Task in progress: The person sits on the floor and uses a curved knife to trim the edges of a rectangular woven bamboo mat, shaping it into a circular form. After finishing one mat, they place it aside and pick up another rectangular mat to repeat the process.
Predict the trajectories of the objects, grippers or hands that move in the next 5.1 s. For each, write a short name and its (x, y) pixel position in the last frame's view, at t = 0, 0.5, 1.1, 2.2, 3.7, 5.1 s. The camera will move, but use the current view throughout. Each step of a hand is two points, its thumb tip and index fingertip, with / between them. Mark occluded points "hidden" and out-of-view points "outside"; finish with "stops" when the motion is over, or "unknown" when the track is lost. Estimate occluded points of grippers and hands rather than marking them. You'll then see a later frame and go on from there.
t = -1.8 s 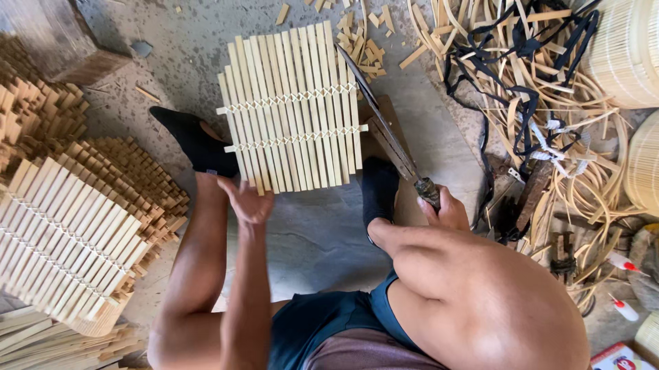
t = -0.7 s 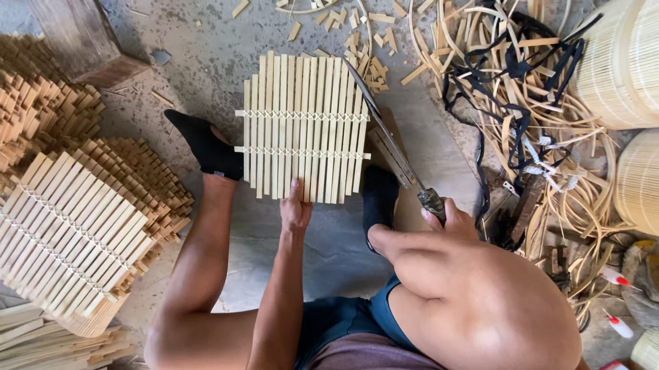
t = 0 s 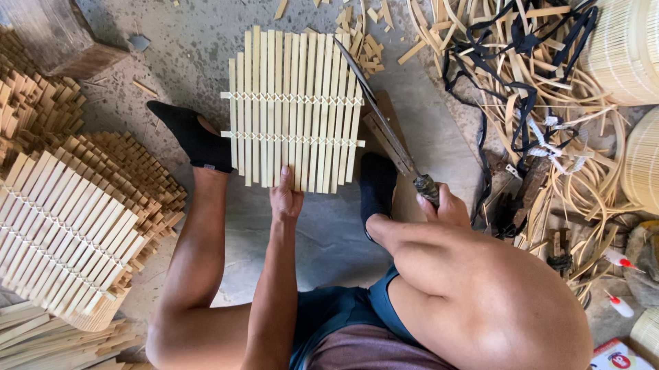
woven bamboo slat mat: (293, 109) (286, 99) (293, 114) (284, 110) (277, 98) (289, 117)
long curved knife with wrapped handle: (389, 128) (388, 121) (382, 125) (382, 149) (376, 153) (368, 154)
left hand: (283, 170)/(284, 161) (272, 165)/(274, 154) (276, 171)/(278, 161) (263, 160)/(263, 148) (244, 151)/(247, 143) (308, 178)/(308, 168)
right hand: (411, 295)/(409, 281) (413, 287)/(410, 272) (411, 283)/(407, 266) (401, 314)/(400, 301) (406, 334)/(400, 316) (396, 319)/(408, 312)

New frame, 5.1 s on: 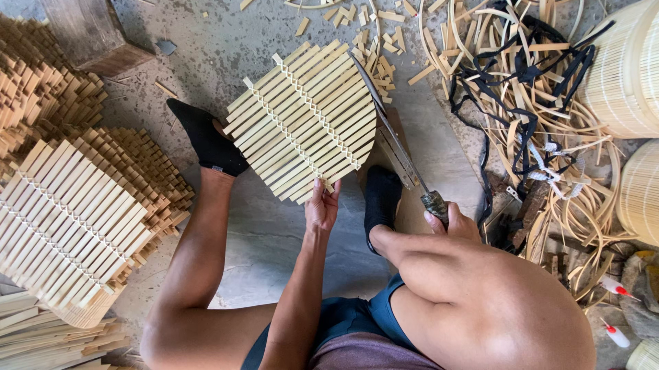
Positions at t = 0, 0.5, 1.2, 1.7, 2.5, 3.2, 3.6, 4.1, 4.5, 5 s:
woven bamboo slat mat: (303, 120) (299, 117) (308, 114) (305, 118) (306, 129) (286, 114) (290, 109) (297, 122) (306, 128) (303, 130)
long curved knife with wrapped handle: (397, 145) (394, 138) (409, 185) (410, 164) (414, 158) (408, 144) (420, 159) (414, 163) (412, 156) (407, 156)
left hand: (317, 180)/(317, 171) (315, 180)/(316, 171) (301, 173)/(302, 162) (298, 172)/(299, 165) (302, 187)/(305, 178) (274, 167)/(278, 159) (271, 164)/(279, 160) (301, 176)/(305, 169) (305, 180)/(306, 170) (306, 183)/(309, 175)
right hand: (418, 300)/(431, 293) (422, 293)/(428, 289) (414, 353)/(407, 337) (420, 319)/(411, 298) (425, 324)/(425, 300) (432, 321)/(442, 305) (433, 335)/(442, 321) (434, 326)/(445, 323) (432, 320)/(440, 309) (429, 321)/(431, 302)

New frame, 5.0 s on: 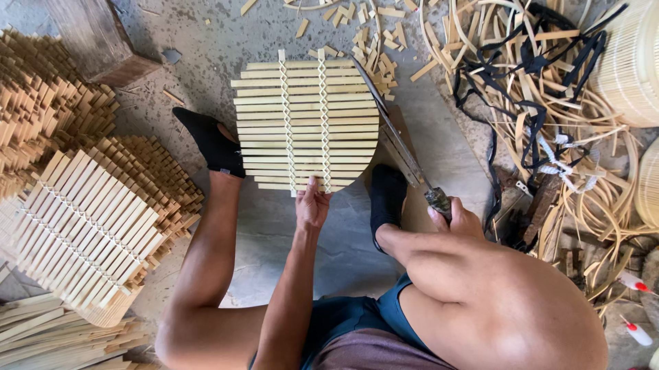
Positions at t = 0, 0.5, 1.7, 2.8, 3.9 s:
woven bamboo slat mat: (306, 125) (286, 101) (305, 122) (283, 98) (286, 118)
long curved knife with wrapped handle: (401, 143) (402, 132) (399, 136) (412, 127) (394, 138)
left hand: (311, 179)/(314, 170) (283, 155)/(286, 147) (301, 176)/(304, 170) (258, 152)/(261, 144) (258, 159)/(261, 146)
right hand: (425, 304)/(427, 286) (427, 296)/(426, 275) (414, 288)/(416, 265) (434, 285)/(429, 268) (418, 286)/(418, 272)

